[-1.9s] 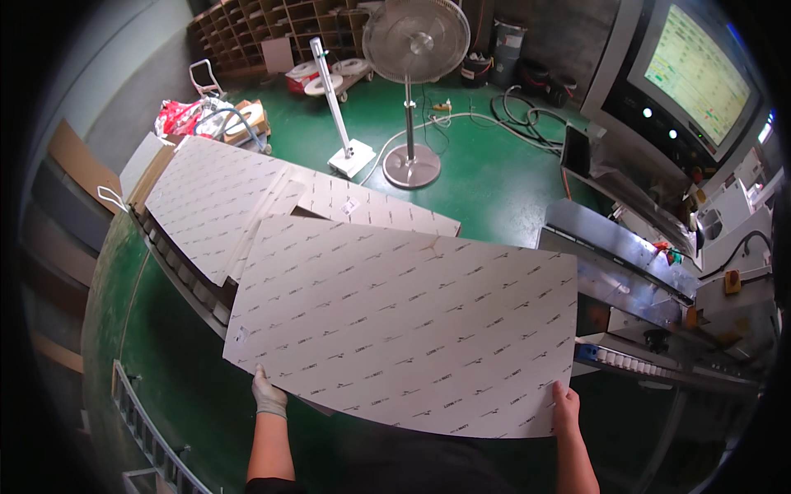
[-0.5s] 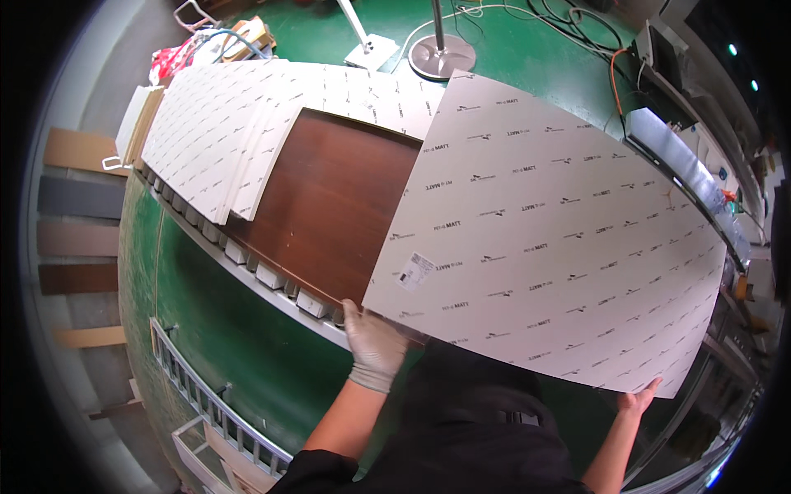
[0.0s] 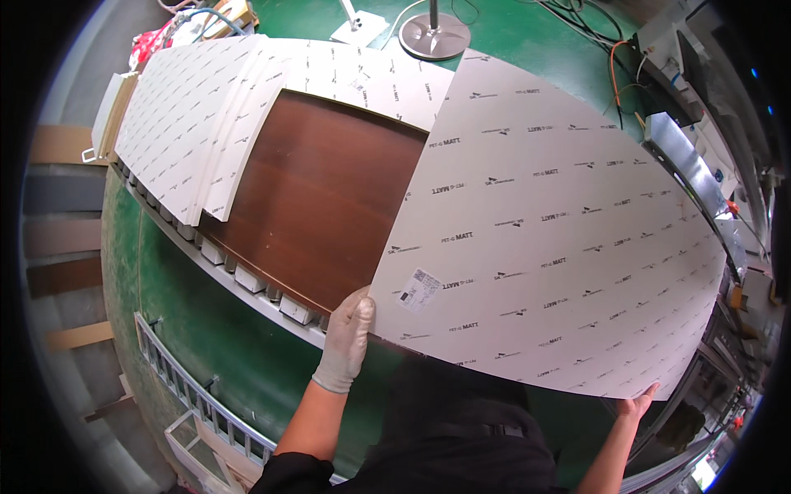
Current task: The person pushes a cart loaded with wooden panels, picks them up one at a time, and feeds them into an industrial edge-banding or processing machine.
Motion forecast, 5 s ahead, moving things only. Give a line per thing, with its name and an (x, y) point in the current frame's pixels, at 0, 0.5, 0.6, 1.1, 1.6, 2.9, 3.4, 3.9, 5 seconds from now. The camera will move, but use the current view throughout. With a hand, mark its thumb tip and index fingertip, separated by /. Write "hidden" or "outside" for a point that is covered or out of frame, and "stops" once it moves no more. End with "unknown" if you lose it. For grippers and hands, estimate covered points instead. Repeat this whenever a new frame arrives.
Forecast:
white film-covered panel: (552, 235) (750, 360) (741, 353) (718, 326) hidden hidden hidden hidden hidden
white film-covered panel: (167, 123) (167, 123) (167, 123) (167, 123) (167, 123) (167, 123) (167, 123) (167, 123) (126, 125)
left hand: (369, 298)/(381, 287) (360, 283)/(370, 273) (366, 277)/(370, 265) (372, 276)/(377, 271) (395, 274)/(390, 251) (393, 202)/(388, 203) (320, 215)/(333, 196) (135, 206)/(140, 204) (136, 178)/(142, 181)
right hand: (657, 381)/(644, 367) (646, 381)/(644, 357) (645, 379)/(641, 355) (643, 382)/(638, 358) (628, 394)/(626, 372) (531, 353)/(531, 327) (408, 277)/(396, 285) (328, 269)/(328, 275) (220, 226)/(230, 223)

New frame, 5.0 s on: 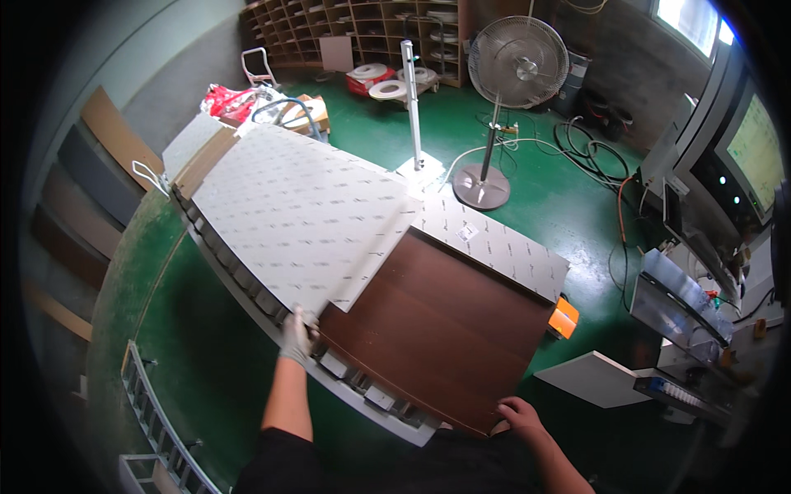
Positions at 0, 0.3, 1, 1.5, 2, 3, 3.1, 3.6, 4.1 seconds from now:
white film-covered panel: (290, 212) (335, 266) (454, 337) (519, 358) (598, 357) (659, 383) (666, 385) (676, 389) (721, 389)
left hand: (296, 305)/(308, 314) (388, 387)/(399, 379) (253, 350)/(261, 345) (317, 365)/(318, 361) (439, 348)/(432, 346) (556, 392)/(545, 394) (569, 394)/(558, 397) (619, 399)/(598, 413) (663, 365)/(667, 349)
right hand: (499, 410)/(499, 406) (433, 374)/(427, 372) (592, 410)/(586, 413) (630, 426)/(625, 430) (654, 446)/(650, 437) (684, 443)/(679, 435) (688, 446)/(683, 440) (655, 439)/(647, 428) (667, 441)/(662, 429)

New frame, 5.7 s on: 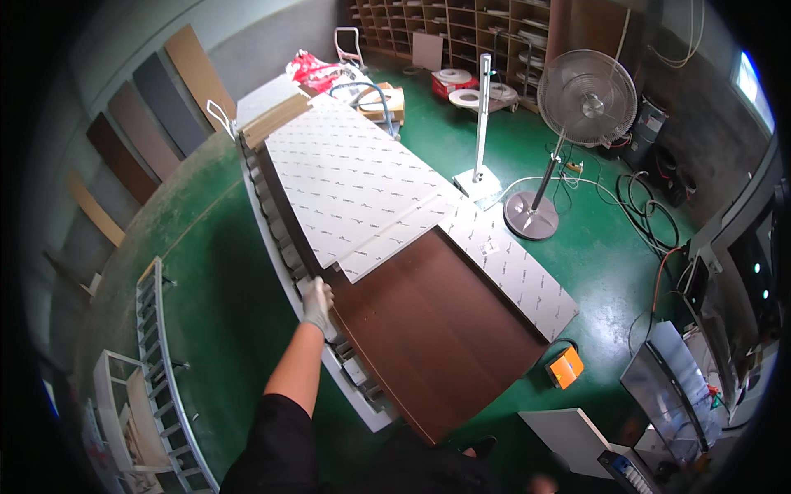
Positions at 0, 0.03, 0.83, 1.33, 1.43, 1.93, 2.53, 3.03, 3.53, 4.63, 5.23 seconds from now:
white film-covered panel: (340, 173) (340, 173) (366, 250) (430, 331) (431, 336) (439, 349) (429, 366) (448, 391) (478, 470) (536, 483) outside
left hand: (318, 277)/(322, 285) (316, 270)/(321, 278) (371, 366)/(380, 360) (261, 284)/(263, 285) (266, 284)/(268, 285) (286, 268)/(292, 271) (291, 237)/(300, 242) (292, 237)/(302, 246) (308, 309)/(332, 313) (462, 312)/(505, 284) (441, 290)/(470, 264)
right hand: (538, 475)/(537, 475) (540, 475)/(539, 475) (412, 360)/(411, 356) (539, 447)/(531, 452) (550, 457)/(539, 462) (534, 489)/outside outside outside outside (405, 493)/(426, 475) outside

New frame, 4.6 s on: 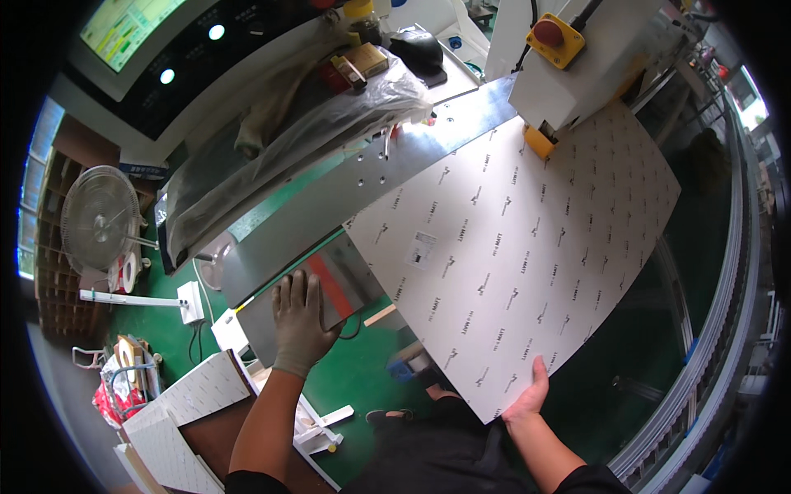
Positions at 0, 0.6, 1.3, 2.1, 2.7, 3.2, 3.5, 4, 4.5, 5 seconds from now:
white film-covered panel: (525, 247) (581, 216) hidden hidden hidden hidden hidden hidden (749, 329) hidden
white film-covered panel: (161, 454) (161, 454) (161, 454) (186, 477) (198, 480) (196, 477) (218, 485) (240, 477) outside outside
left hand: (339, 324)/(312, 278) (317, 345)/(289, 313) outside outside outside outside outside outside outside outside
right hand: (539, 357)/(515, 342) (587, 299)/(571, 283) (379, 436)/(380, 427) outside/(301, 491) outside/(283, 489) outside/(243, 488) (281, 477)/(283, 467) (339, 479)/(341, 472) outside/(591, 476) unknown

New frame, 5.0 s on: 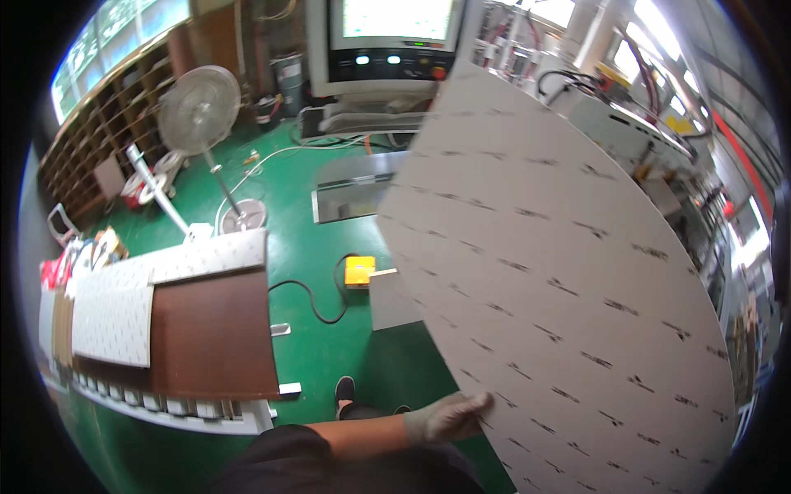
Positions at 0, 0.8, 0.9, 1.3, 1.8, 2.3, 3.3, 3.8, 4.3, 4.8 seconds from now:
white film-covered panel: (569, 309) (536, 389) (528, 373) (500, 333) (494, 315) (483, 295) (499, 313) (544, 351) (577, 378) (589, 390)
left hand: (482, 395)/(488, 407) (458, 385)/(449, 407) (457, 383)/(448, 405) (439, 371)/(431, 386) (430, 355)/(430, 370) (441, 340)/(437, 353) (441, 351)/(448, 358) (495, 391)/(497, 402) (544, 417)/(540, 428) (538, 435)/(530, 445)
right hand: outside outside (582, 487)/(592, 487) (532, 372)/(540, 373) (504, 317)/(514, 320) (508, 300)/(519, 302) (520, 322)/(514, 325) (572, 377)/(568, 377) (611, 401)/(605, 401) (612, 418)/(607, 419)

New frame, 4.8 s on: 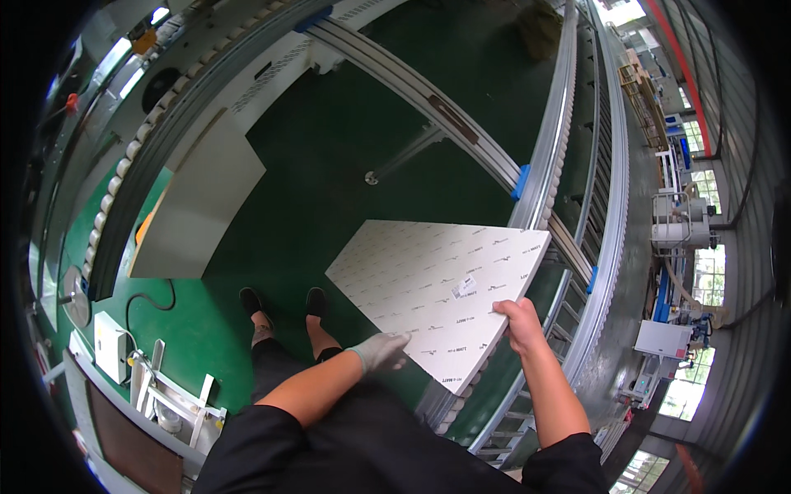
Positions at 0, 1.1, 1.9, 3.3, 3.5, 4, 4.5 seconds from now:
white film-covered panel: (433, 284) (418, 320) (226, 419) hidden hidden hidden hidden
white film-covered panel: hidden hidden hidden (115, 416) (86, 419) (76, 364) (74, 357)
left hand: (404, 335)/(404, 346) (244, 382)/(241, 374) outside/(167, 490) (148, 478)/(142, 461) (124, 461)/(118, 440) unknown
right hand: (497, 304)/(490, 297) (527, 314)/(557, 282) (236, 441)/(233, 423) (133, 290)/(141, 274) unknown

